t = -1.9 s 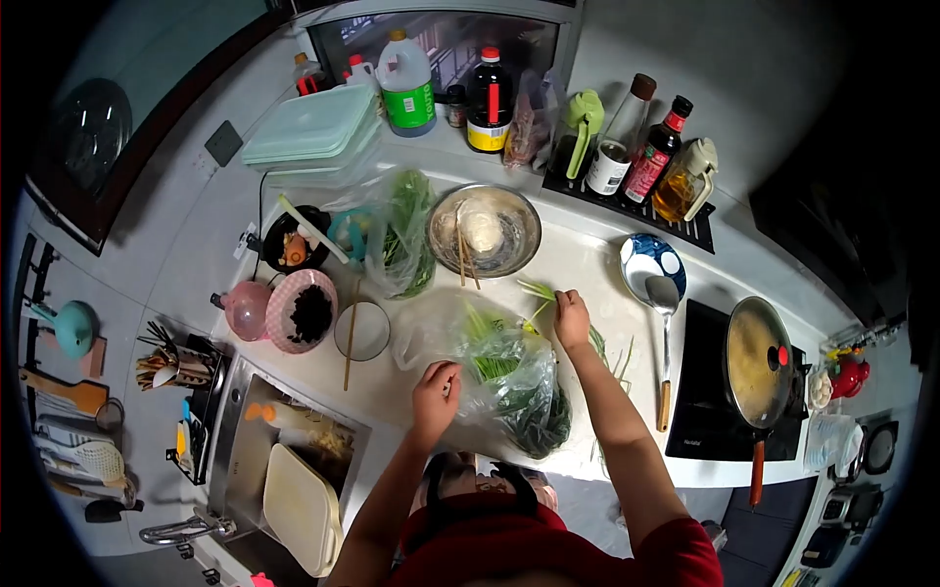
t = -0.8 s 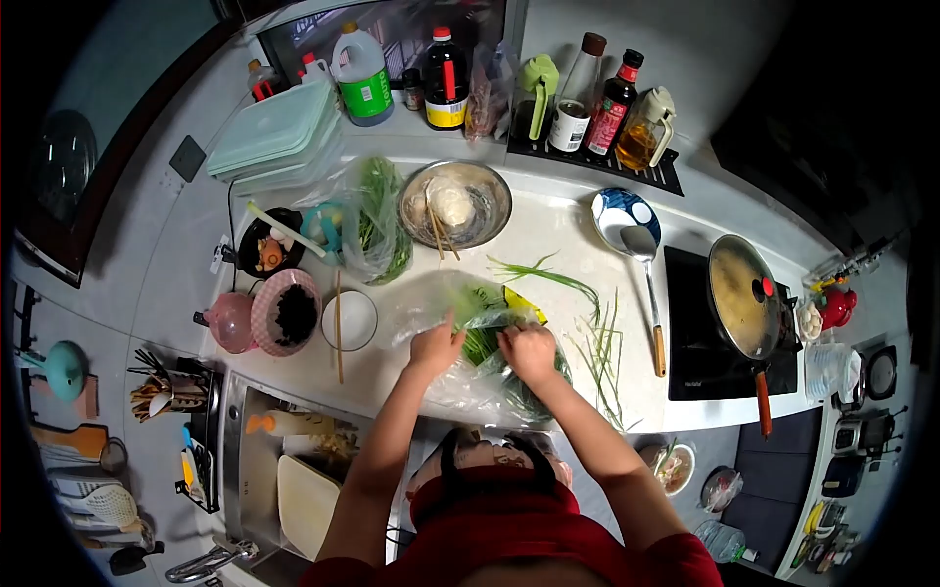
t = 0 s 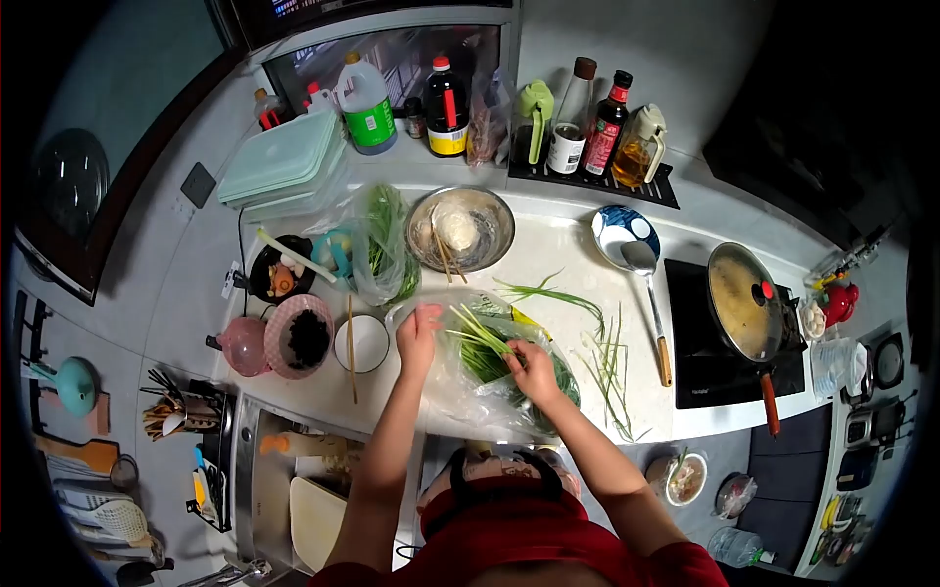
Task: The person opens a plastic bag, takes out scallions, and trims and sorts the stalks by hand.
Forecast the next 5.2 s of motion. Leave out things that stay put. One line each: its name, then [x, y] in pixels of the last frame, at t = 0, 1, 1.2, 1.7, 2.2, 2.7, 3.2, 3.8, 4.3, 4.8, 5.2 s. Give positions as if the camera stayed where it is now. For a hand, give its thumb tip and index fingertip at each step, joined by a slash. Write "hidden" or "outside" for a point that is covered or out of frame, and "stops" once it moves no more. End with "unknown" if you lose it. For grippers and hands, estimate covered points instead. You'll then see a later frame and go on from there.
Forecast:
clear plastic bag of greens: [482, 367] [513, 357] stops
bunch of scallions: [492, 340] [616, 342] [656, 333] [681, 366] [674, 376] [669, 374] [671, 370] [682, 371] stops
left hand: [423, 307]/[438, 309] [599, 307]/[598, 313] [647, 319]/[647, 324] [632, 321]/[628, 328] [644, 331]/[646, 341] [660, 336]/[658, 340] [660, 340]/[655, 340] [620, 325]/[615, 324] [661, 339]/[655, 336] [648, 332]/[646, 335] [629, 336]/[622, 341]
right hand: [510, 358]/[511, 346] [621, 327]/[605, 330] [646, 329]/[635, 334] [677, 347]/[671, 354] [670, 351]/[660, 361] [665, 354]/[649, 361] [664, 351]/[656, 353] [674, 356]/[666, 364] stops

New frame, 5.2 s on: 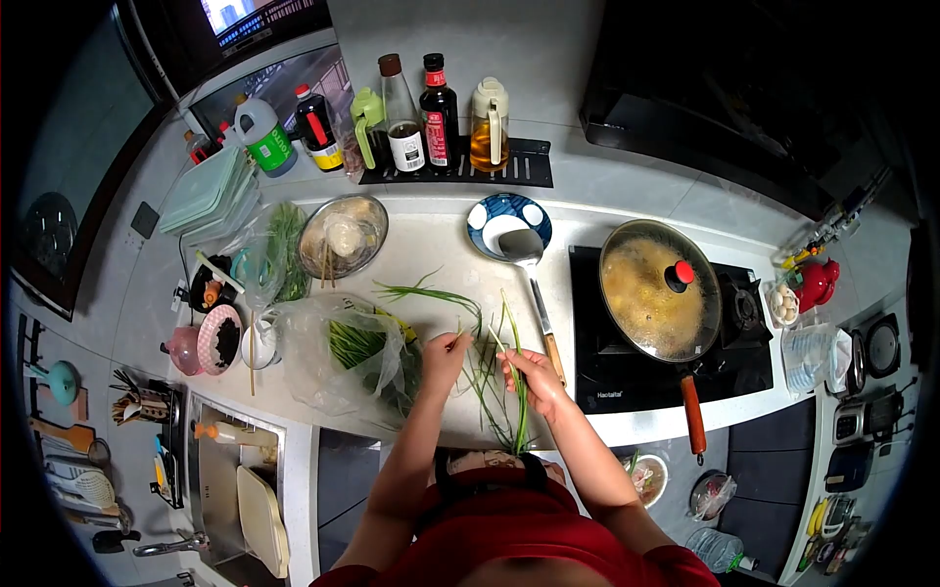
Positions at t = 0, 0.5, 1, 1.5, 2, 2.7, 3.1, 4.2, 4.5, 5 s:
left hand: [470, 335]/[467, 340] [471, 323]/[478, 328] [501, 346]/[497, 346] [455, 321]/[451, 324] [477, 336]/[466, 332] [483, 334]/[486, 336] [493, 347]/[488, 347] [478, 332]/[474, 334] [483, 332]/[482, 341] [477, 329]/[475, 332]

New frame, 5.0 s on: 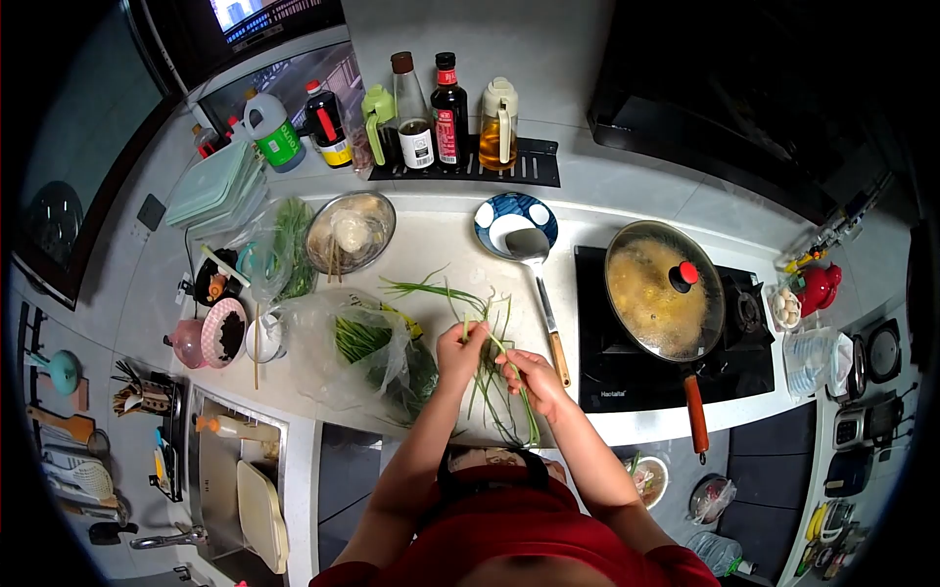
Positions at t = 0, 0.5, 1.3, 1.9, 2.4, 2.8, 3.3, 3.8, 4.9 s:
bunch of scallions: [515, 374] [516, 377] [497, 361] [507, 350] [517, 350] stops
left hand: [484, 325]/[482, 328] [464, 324]/[469, 327] [476, 298]/[491, 297] [478, 343]/[493, 358] [493, 367]/[499, 363] [488, 370]/[492, 362] [447, 359]/[446, 349] [510, 373]/[504, 369] [504, 365]/[500, 362]
right hand: [511, 351]/[501, 363] [511, 356]/[501, 369] [504, 351]/[489, 356] [517, 332]/[505, 331] [522, 326]/[515, 327] [525, 328]/[521, 321] [534, 330]/[533, 327] [525, 330]/[523, 327] [520, 337]/[516, 330]

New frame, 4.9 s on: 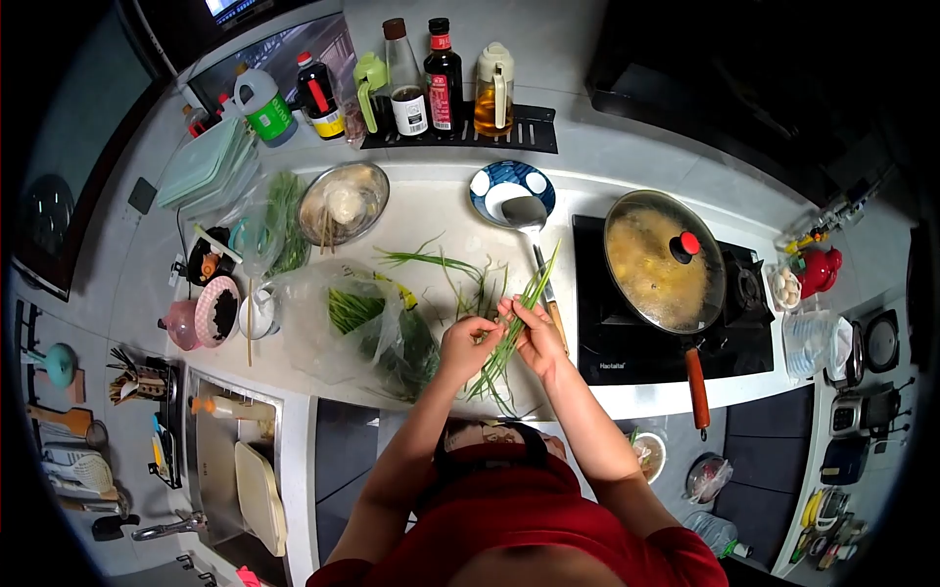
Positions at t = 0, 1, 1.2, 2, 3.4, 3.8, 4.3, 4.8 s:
left hand: [500, 333]/[497, 331] [485, 336]/[484, 333] [486, 332]/[488, 331] [488, 332]/[490, 331] [490, 311]/[489, 311] [489, 311]/[490, 309] [482, 308]/[478, 307] [477, 305]/[477, 305]
right hand: [518, 304]/[513, 297] [512, 309]/[509, 314] [505, 315]/[503, 322] [504, 315]/[503, 323] [504, 318]/[499, 321] [496, 330]/[493, 326] [505, 325]/[500, 328] [504, 325]/[501, 328]

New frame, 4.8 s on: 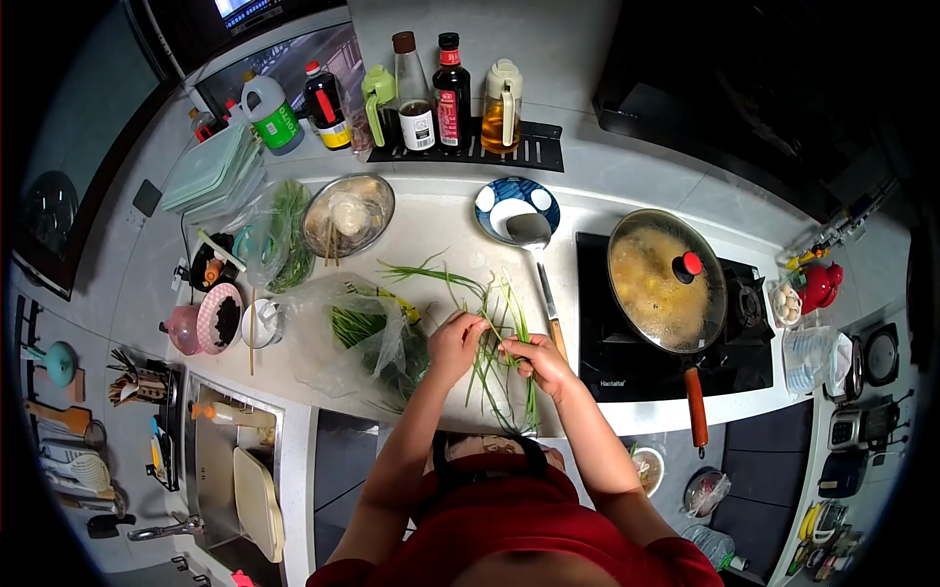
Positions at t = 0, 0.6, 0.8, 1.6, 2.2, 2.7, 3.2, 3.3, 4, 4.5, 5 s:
clear plastic bag of greens: [364, 338] [364, 338] [364, 338] [364, 338] [364, 338] [364, 338] [364, 338] [364, 338] [364, 338] [364, 338] [340, 344]
few scallion stalks: [445, 276] [445, 276] [445, 276] [445, 276] [445, 276] [443, 277] [412, 266] [401, 278] hidden hidden hidden
bunch of scallions: [526, 352] [532, 338] [527, 332] [528, 334] [491, 319] [472, 318] [432, 285] [405, 284] [426, 275] [360, 290] [260, 364]
left hand: [481, 324]/[481, 323] [470, 323]/[468, 318] [494, 330]/[515, 354] [465, 328]/[476, 332] [415, 293]/[415, 284] [399, 276]/[398, 269] [382, 271]/[385, 264] [378, 277]/[383, 271] [360, 281]/[367, 269] [360, 321]/[356, 292] [264, 377]/[257, 361]
right hand: [507, 344]/[504, 346] [535, 311]/[525, 316] [536, 300]/[524, 303] [539, 299]/[531, 303] [472, 319]/[475, 324] [459, 313]/[461, 329] [419, 282]/[422, 277] [395, 279]/[395, 260] [443, 254]/[433, 251] [355, 286]/[351, 285] [320, 360]/[315, 343]

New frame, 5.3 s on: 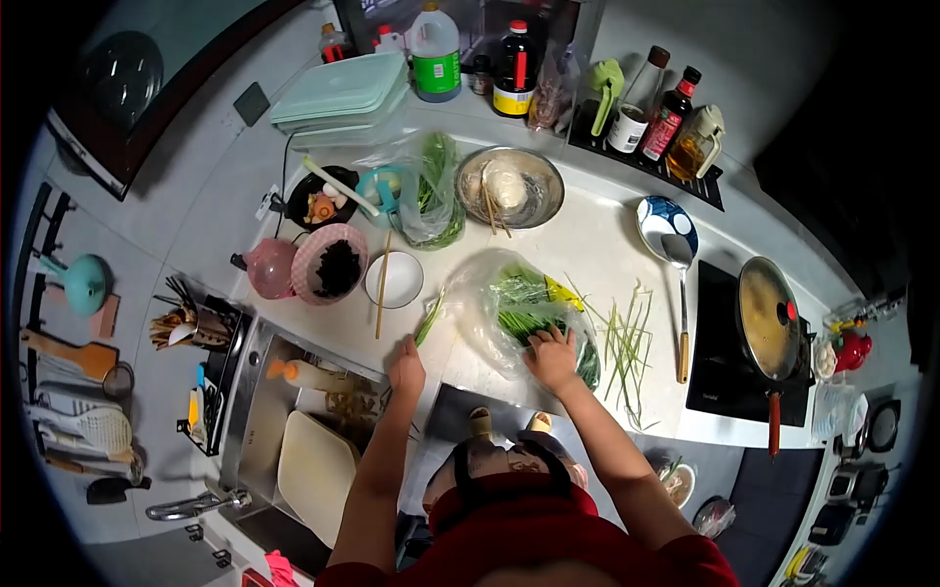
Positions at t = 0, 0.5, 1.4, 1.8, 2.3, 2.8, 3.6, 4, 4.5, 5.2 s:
thick bunch of scallions: hidden hidden [496, 293] [505, 307] [530, 278] [608, 289] [653, 326] [710, 347] [717, 360] [707, 363]
left hand: [413, 360]/[409, 340] [496, 320]/[510, 296] [471, 291]/[480, 271] [470, 285]/[480, 268] [483, 284]/[489, 267] [585, 315]/[580, 288] [645, 345]/[650, 322] [672, 307]/[669, 300] [702, 338]/[706, 346] [696, 337]/[692, 340]
right hand: [529, 355]/[532, 339] [538, 323]/[539, 297] [508, 312]/[514, 289] [509, 316]/[513, 304] [530, 267]/[522, 267] [637, 266]/[627, 262] [665, 303]/[662, 305] [713, 318]/[709, 319] [714, 337]/[700, 336] [699, 348]/[692, 348]

